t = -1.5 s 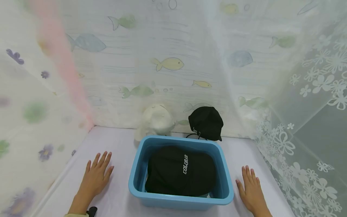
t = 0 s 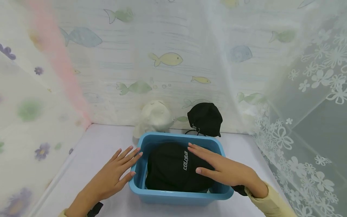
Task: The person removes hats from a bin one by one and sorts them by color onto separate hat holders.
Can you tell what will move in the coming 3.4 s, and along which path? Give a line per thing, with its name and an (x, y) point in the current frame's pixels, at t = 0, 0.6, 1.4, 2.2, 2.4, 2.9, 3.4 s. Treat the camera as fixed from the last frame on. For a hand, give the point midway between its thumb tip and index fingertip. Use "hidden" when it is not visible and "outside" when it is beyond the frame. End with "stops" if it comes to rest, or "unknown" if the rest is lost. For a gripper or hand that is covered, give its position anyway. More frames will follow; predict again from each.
black cap with white lettering: (178, 168) (178, 168) (178, 172) (182, 167) (184, 165) (187, 161) (195, 142)
left hand: (137, 163) (141, 171) (141, 170) unknown
right hand: (190, 158) (154, 154) (156, 159) (168, 152) (172, 149) (181, 143) (196, 126)

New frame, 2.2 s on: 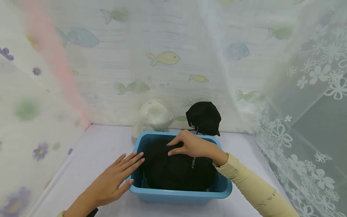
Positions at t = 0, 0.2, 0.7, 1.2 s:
black cap with white lettering: (178, 165) (179, 163) (183, 158) (190, 140)
right hand: (166, 151) (169, 147) (178, 141) (193, 124)

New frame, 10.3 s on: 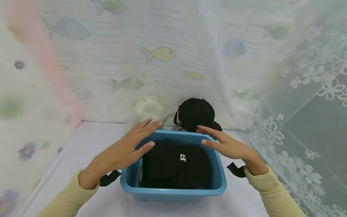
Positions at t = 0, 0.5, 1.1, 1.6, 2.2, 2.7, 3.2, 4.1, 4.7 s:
black cap with white letter logo: (176, 165) (176, 165) (176, 165) (174, 169) (174, 169) (176, 163) (177, 156) (178, 144) (185, 121)
left hand: (156, 133) (140, 155) (137, 162) stops
right hand: (198, 133) (176, 144) (150, 163) (148, 166) (157, 160) (168, 148) (175, 143) (181, 130) (193, 110)

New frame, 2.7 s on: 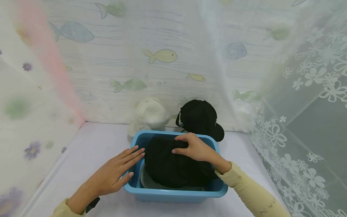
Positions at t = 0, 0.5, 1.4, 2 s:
black cap with white letter logo: (177, 163) (178, 157) (178, 144) (186, 121)
right hand: (169, 149) (176, 144) (182, 131) (194, 111)

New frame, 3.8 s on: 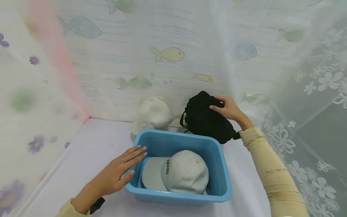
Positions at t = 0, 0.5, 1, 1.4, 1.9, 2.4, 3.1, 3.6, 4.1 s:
left hand: (140, 163) (140, 162) (139, 162) (139, 163) (147, 157) (180, 123) (189, 103) (192, 105) (192, 103)
right hand: (208, 103) (211, 108) (213, 108) (220, 107) (227, 122) (228, 132) (229, 135) (228, 132) (226, 126)

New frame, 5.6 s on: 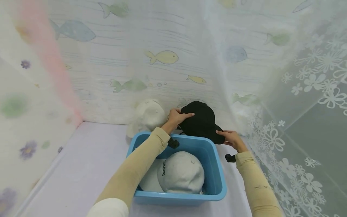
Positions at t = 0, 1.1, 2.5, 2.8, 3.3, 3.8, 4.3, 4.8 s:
left hand: (185, 112) (185, 113) (188, 126) (191, 140) (190, 152) (192, 162) (192, 167) (189, 165)
right hand: (217, 131) (218, 131) (205, 140) (202, 156) (203, 166) (203, 173) stops

